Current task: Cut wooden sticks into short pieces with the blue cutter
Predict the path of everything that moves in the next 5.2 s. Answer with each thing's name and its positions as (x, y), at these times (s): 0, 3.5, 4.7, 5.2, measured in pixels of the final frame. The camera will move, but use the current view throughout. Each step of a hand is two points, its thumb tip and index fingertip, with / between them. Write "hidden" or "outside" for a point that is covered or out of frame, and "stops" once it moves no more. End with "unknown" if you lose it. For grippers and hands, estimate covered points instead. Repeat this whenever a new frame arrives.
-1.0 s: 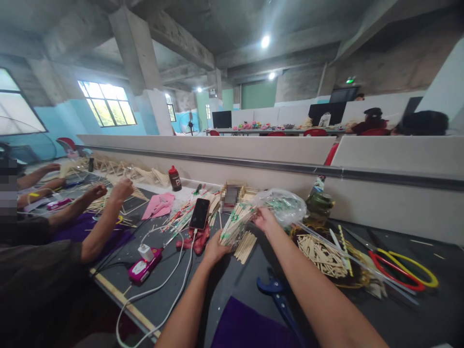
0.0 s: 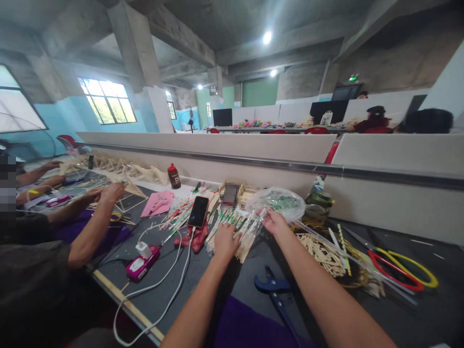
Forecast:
bundle of wrapped chopsticks: (234, 228) (221, 229) stops
left hand: (239, 234)/(236, 233) (265, 204)/(261, 201) (256, 203)/(253, 199) (257, 207)/(262, 198)
right hand: (266, 206)/(263, 207) (268, 196)/(265, 195) (268, 208)/(261, 202) (259, 210)/(258, 205)

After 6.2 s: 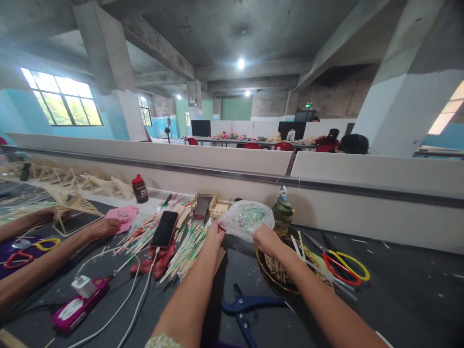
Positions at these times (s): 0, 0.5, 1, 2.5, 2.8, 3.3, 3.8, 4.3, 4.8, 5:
left hand: (225, 216)/(224, 215) (244, 236)/(244, 227) (233, 220)/(233, 222) (201, 256)/(204, 249) (202, 259)/(205, 251) (215, 274)/(212, 270) (190, 261)/(190, 256) (186, 257)/(188, 251) (216, 273)/(215, 273) (216, 268)/(214, 270)
right hand: (256, 242)/(255, 244) (254, 224)/(244, 215) (256, 222)/(254, 221) (251, 242)/(248, 237) (248, 247)/(242, 237) (247, 273)/(245, 279) (254, 273)/(250, 277) (255, 273)/(251, 276) (251, 275)/(248, 279) (251, 274)/(248, 278)

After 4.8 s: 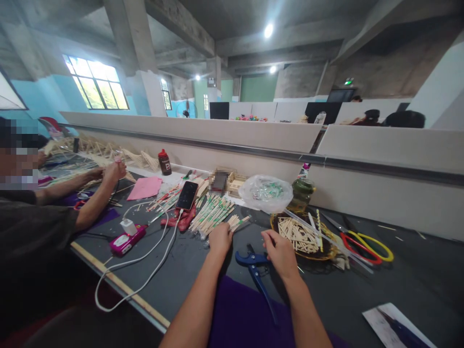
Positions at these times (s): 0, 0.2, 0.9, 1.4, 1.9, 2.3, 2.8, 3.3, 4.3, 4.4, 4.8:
clear green-printed chopstick wrapper: (238, 224) (234, 222) (245, 214) (249, 214) (254, 217) (256, 216) (240, 219) (244, 231) (272, 184) (266, 183) (262, 190)
long wooden chopstick: (236, 225) (233, 223) (245, 218) (248, 218) (253, 219) (255, 218) (242, 220) (241, 227) (232, 224) stops
long wooden chopstick: (237, 226) (234, 224) (246, 218) (250, 218) (255, 220) (257, 218) (242, 219) (242, 226) (233, 225) stops
left hand: (230, 233)/(229, 233) (230, 228)/(229, 230) (251, 225)/(254, 224) (252, 228)/(256, 230) (253, 232)/(253, 232) (247, 225)/(248, 217) (243, 222)/(243, 221) (233, 217)/(233, 217) (215, 209)/(216, 211) (217, 209)/(219, 211) (220, 209)/(223, 212)
right hand: (264, 233)/(260, 238) (263, 233)/(260, 237) (249, 223)/(247, 213) (246, 223)/(242, 222) (251, 223)/(247, 220) (253, 224)/(248, 223) (250, 231)/(247, 240) (249, 236)/(248, 247) (278, 184)/(277, 183) (271, 178)/(271, 177) (259, 188)/(261, 187)

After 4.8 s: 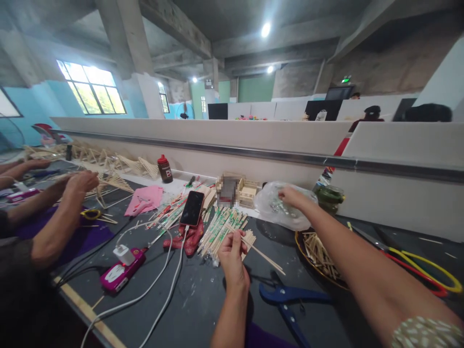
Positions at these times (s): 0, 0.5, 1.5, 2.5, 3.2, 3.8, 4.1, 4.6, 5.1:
long wooden chopstick: (260, 253) (261, 253) (276, 275) (323, 249) (322, 258) (324, 255) (320, 258) (317, 247) (288, 232)
long wooden chopstick: (261, 254) (262, 254) (278, 276) (323, 251) (323, 262) (325, 258) (321, 261) (321, 249) (428, 269)
left hand: (240, 232)/(243, 235) (241, 231)/(244, 235) (288, 267)/(281, 251) (255, 248)/(257, 245) (245, 253)/(244, 255) (243, 247)/(244, 246) (267, 251)/(271, 248) (293, 269)/(294, 275) (274, 252)/(273, 258)
right hand: (276, 197)/(278, 196) (277, 195)/(277, 194) (289, 256)/(281, 250) (338, 246)/(335, 247) (336, 247)/(331, 252) (337, 247)/(331, 251) (340, 247)/(336, 251) (317, 250)/(313, 250) (395, 258)/(395, 261)

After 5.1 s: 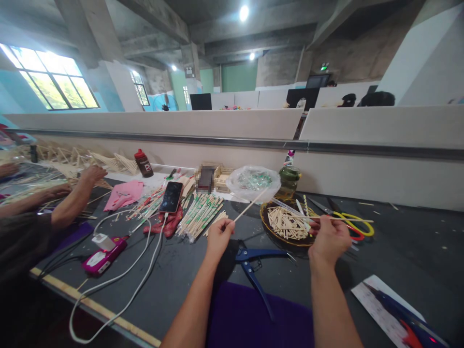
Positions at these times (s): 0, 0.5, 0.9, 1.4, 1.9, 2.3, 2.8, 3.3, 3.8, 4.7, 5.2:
long wooden chopstick: (248, 207) (245, 197) (246, 199) (260, 224) (279, 216) (276, 217) (275, 216) (275, 217) (257, 221) stops
short wooden stick: hidden hidden hidden hidden hidden hidden hidden (219, 229) (245, 225) (252, 232) (252, 233)
left hand: (235, 223)/(236, 229) (237, 222)/(238, 222) (240, 223)/(241, 224) (246, 233)/(249, 234) (217, 231)/(215, 233) (219, 232)/(218, 233) (216, 230)/(216, 233) (217, 231)/(216, 234) (244, 229)/(242, 232) (252, 239)/(256, 238) (251, 239)/(256, 235)
right hand: (321, 215)/(322, 218) (278, 222)/(275, 222) (283, 224)/(276, 220) (261, 218)/(258, 218) (272, 214)/(269, 217) (269, 214)/(266, 218) (267, 215)/(266, 219) (268, 215)/(265, 219) (252, 219)/(247, 224) (249, 226)/(249, 225) (250, 226)/(249, 226)

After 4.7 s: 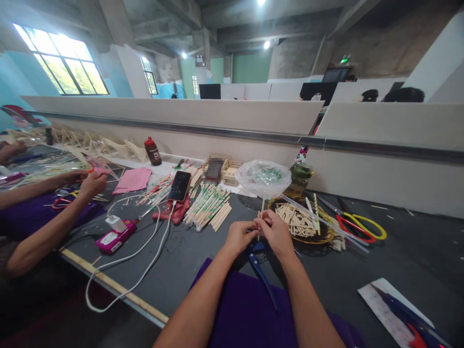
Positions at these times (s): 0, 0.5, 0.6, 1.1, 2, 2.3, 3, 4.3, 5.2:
blue cutter: (254, 258) (254, 258) (254, 258) (254, 258) (254, 258) (254, 258) (281, 247) (274, 240) (274, 240)
long wooden chopstick: (261, 215) (263, 213) (264, 213) (261, 214) (265, 213) (246, 210) (239, 208) (246, 215) (250, 217)
short wooden stick: (260, 225) (259, 226) (260, 226) (258, 224) (258, 225) (241, 220) (235, 223) (246, 225) (248, 225)
left hand: (259, 232)/(263, 231) (257, 232)/(263, 229) (258, 233)/(263, 230) (258, 232)/(261, 231) (260, 227)/(262, 227) (247, 220)/(246, 221) (239, 219)/(239, 220) (252, 225)/(250, 225) (254, 227)/(254, 224)
right hand: (257, 219)/(256, 218) (259, 218)/(257, 219) (259, 219)/(257, 220) (259, 220)/(255, 219) (260, 216)/(258, 220) (252, 254)/(254, 230) (280, 256)/(279, 234) (263, 245)/(263, 235) (264, 245)/(264, 235)

